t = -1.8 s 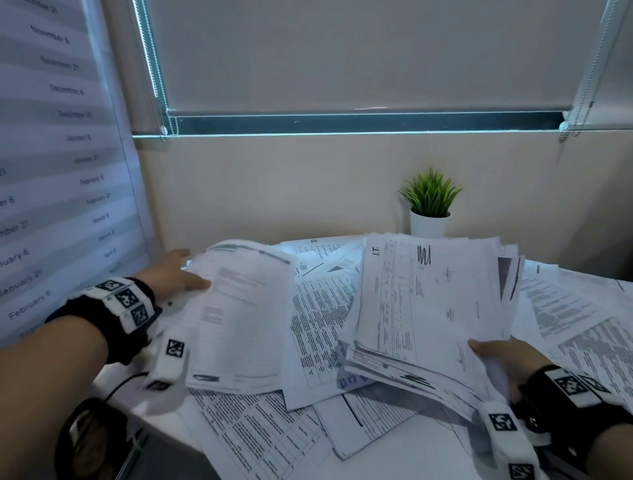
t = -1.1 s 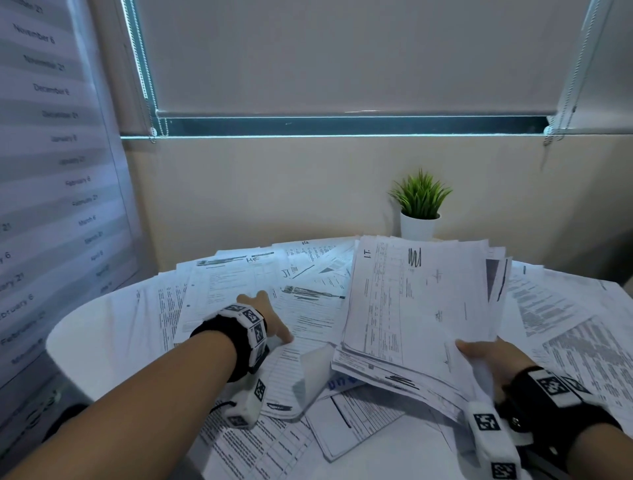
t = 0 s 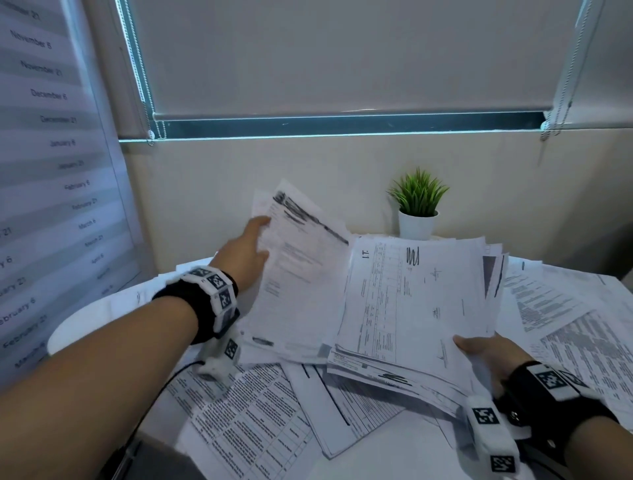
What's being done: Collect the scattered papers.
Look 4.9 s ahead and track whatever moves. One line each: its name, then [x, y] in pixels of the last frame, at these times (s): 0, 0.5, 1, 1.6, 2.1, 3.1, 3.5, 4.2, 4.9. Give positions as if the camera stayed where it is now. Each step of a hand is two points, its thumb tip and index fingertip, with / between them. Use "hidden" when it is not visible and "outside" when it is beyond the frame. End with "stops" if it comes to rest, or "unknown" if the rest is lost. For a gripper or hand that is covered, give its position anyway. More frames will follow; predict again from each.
thick stack of papers: [415, 317] [413, 318] [472, 285] [413, 326] [412, 327] [410, 328] [411, 366] [420, 329] [416, 324]
lined form sheets with scribbled header: [297, 277] [379, 187] [402, 323] [408, 326] [408, 326] [406, 324] [406, 380] hidden hidden
form sheets marked HR: [229, 286] [229, 286] [229, 286] [229, 286] [243, 302] [287, 188] [397, 276] [413, 316] [406, 320]
left hand: [266, 250]/[267, 217] [320, 181]/[331, 170] [363, 308]/[343, 279] [296, 288]/[284, 286] [230, 317]/[213, 302] [252, 204]/[252, 204] [353, 284]/[346, 283] [367, 320]/[359, 315] [248, 332]/[228, 322]
right hand: [448, 333]/[448, 326] [437, 327]/[448, 323] [465, 324]/[459, 323] [443, 344]/[435, 325] [436, 338]/[437, 326] [441, 341]/[440, 328] [462, 343]/[458, 338] [454, 315]/[447, 329] [451, 347]/[443, 328]

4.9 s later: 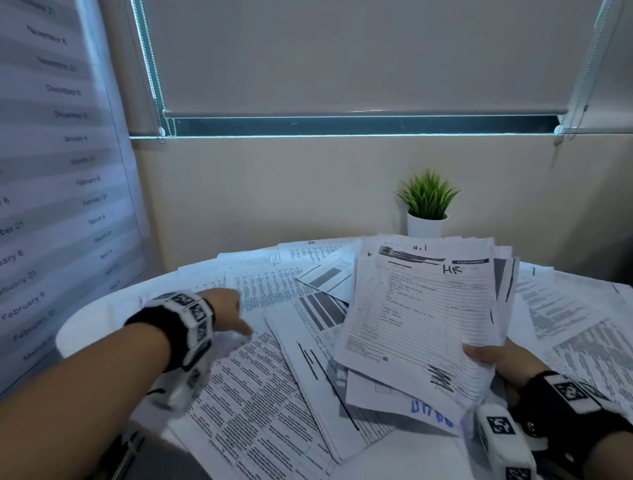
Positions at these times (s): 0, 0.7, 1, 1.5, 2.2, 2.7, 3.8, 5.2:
sheet with dense printed table: [255, 408] [225, 335] [230, 211] [348, 223] [412, 307] [415, 304] [418, 322] [420, 324]
sheets with thick dark bars: [318, 368] [318, 368] [318, 368] [318, 368] [318, 368] [318, 368] [319, 368] [325, 165]
left hand: [256, 332]/[236, 321] [189, 266]/[185, 272] [166, 168]/[160, 179] [283, 252]/[284, 232] [404, 322]/[404, 333] [357, 321]/[355, 298] [285, 332]/[276, 287] [269, 169]/[271, 168]
right hand: [461, 352]/[453, 333] [458, 353]/[448, 328] [452, 346]/[448, 327] [454, 348]/[450, 330] [459, 350]/[451, 332] [473, 317]/[463, 325] [461, 348]/[459, 336] [462, 345]/[459, 335]

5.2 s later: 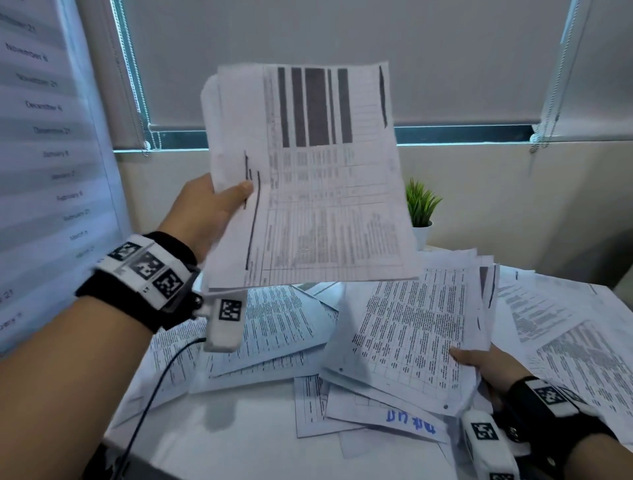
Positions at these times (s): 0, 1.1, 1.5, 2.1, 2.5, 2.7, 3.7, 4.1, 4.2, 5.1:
thick stack of papers: [410, 338] [409, 340] [407, 340] [407, 341] [405, 340] [405, 340] [399, 384] [413, 335] stops
sheets with thick dark bars: [307, 178] [399, 341] [399, 340] [399, 341] [397, 340] [397, 340] [389, 389] hidden hidden hidden
printed table sheets: [267, 327] [267, 327] [273, 315] [263, 322] [266, 323] [268, 321] [415, 253] [407, 317] [410, 315] [403, 329]
printed table sheets: [170, 356] [170, 356] [170, 356] [170, 356] [170, 356] [170, 356] [170, 356] [170, 356] [170, 356] [203, 324]
left hand: [251, 183]/[253, 182] [352, 291]/[348, 307] [260, 340]/[228, 313] [223, 332]/[203, 308] [243, 336]/[211, 326] [242, 325]/[219, 327] [350, 263]/[353, 262] [367, 322]/[341, 308] [375, 318]/[352, 316] [245, 357]/[235, 328]
right hand: [448, 351]/[445, 341] [433, 345]/[440, 346] [446, 355]/[445, 348] [447, 354]/[447, 347] [447, 352]/[447, 344] [449, 351]/[448, 343] [460, 352]/[466, 351] [456, 348]/[453, 347] [467, 334]/[460, 341] [447, 356]/[446, 347]

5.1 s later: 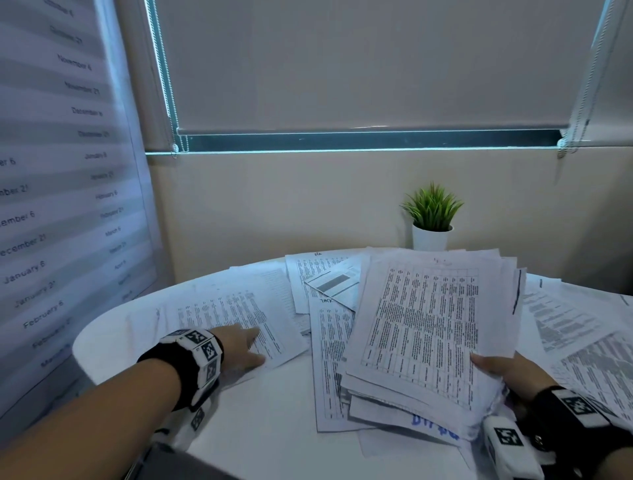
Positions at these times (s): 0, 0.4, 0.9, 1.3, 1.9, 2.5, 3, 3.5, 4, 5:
thick stack of papers: [432, 338] [431, 340] [431, 340] [430, 340] [430, 341] [446, 344] [434, 341] [426, 341] [421, 340] [421, 340]
printed table sheets: [427, 329] [426, 331] [426, 331] [425, 330] [425, 331] [445, 334] hidden hidden hidden hidden
printed table sheets: [229, 319] [254, 341] [257, 339] [257, 339] [258, 257] [338, 258] [401, 327] [413, 332] [404, 334] [401, 338]
blank white sheets: [146, 327] [146, 327] [146, 327] [146, 327] [146, 327] [146, 327] [146, 327] [146, 327] [258, 343] [262, 339]
left hand: [266, 353]/[256, 325] [251, 343]/[229, 309] [233, 351]/[222, 291] [233, 351]/[207, 335] [206, 223]/[208, 232] [286, 254]/[279, 259] [366, 319]/[347, 313] [385, 336]/[366, 318] [268, 310]/[252, 311] [230, 337]/[235, 276]
right hand: [467, 361]/[465, 352] [459, 358]/[459, 342] [456, 350]/[459, 341] [468, 358]/[463, 344] [468, 357]/[465, 342] [458, 352]/[460, 344] [477, 359]/[470, 354] [453, 357]/[456, 346] [470, 361]/[468, 359] [471, 363]/[465, 349]

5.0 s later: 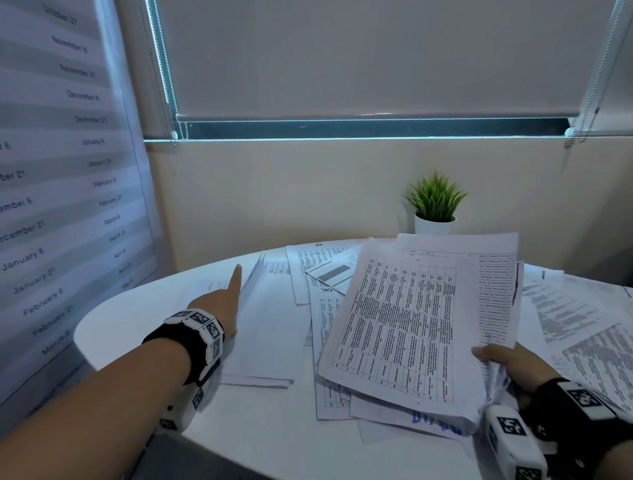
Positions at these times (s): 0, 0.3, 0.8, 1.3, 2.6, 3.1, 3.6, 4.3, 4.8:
thick stack of papers: [422, 330] [421, 330] [421, 330] [419, 330] [433, 333] [427, 335] [402, 330] [343, 317] [345, 321]
blank white sheets: [262, 327] [258, 323] [260, 324] [250, 308] [448, 314] [453, 313] [420, 317] [345, 305] [347, 312]
mostly blank sheet with small table at top: hidden hidden hidden hidden hidden hidden [519, 320] [519, 320] [480, 355]
left hand: [231, 325]/[236, 265] [235, 333]/[210, 315] [238, 334]/[213, 307] [218, 273]/[219, 273] [372, 319]/[354, 299] [380, 311]/[372, 315] [347, 312]/[352, 319] [290, 338]/[299, 327] [293, 342]/[297, 335]
right hand: [473, 353]/[466, 339] [472, 354]/[464, 342] [470, 355]/[463, 342] [470, 354]/[464, 344] [470, 354]/[462, 343] [481, 328]/[464, 328] [452, 353]/[446, 318] [487, 334]/[483, 332] [507, 347]/[534, 324]

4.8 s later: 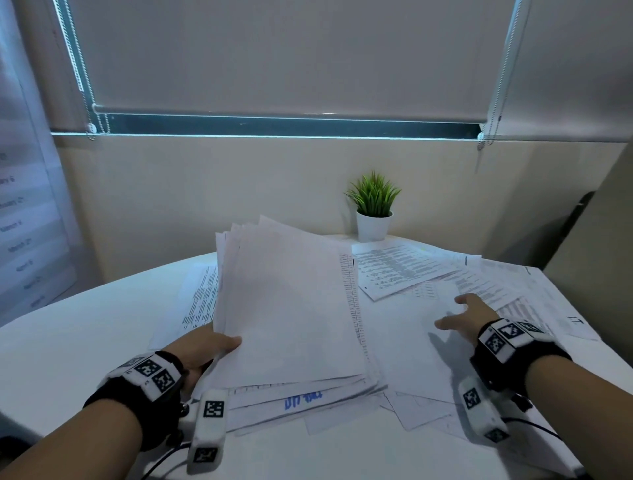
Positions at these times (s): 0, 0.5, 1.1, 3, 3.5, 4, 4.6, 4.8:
blank white sheets: [287, 309] [287, 310] [286, 310] [289, 309] [286, 309] [288, 310] [290, 333] hidden
mostly blank sheet with small table at top: [415, 336] [412, 323] [409, 323] [480, 162] [468, 259] [475, 158] [346, 157] [309, 296]
sheet with rows of printed text: [401, 267] [393, 251] [380, 254] [440, 270] [406, 324] [465, 313] stops
right hand: [437, 327]/[458, 304] [451, 326]/[460, 319] [452, 329]/[438, 321] [532, 176]/[533, 167] [511, 264]/[512, 274] [535, 157]/[525, 150] [391, 212]/[387, 216] [364, 300]/[366, 284]

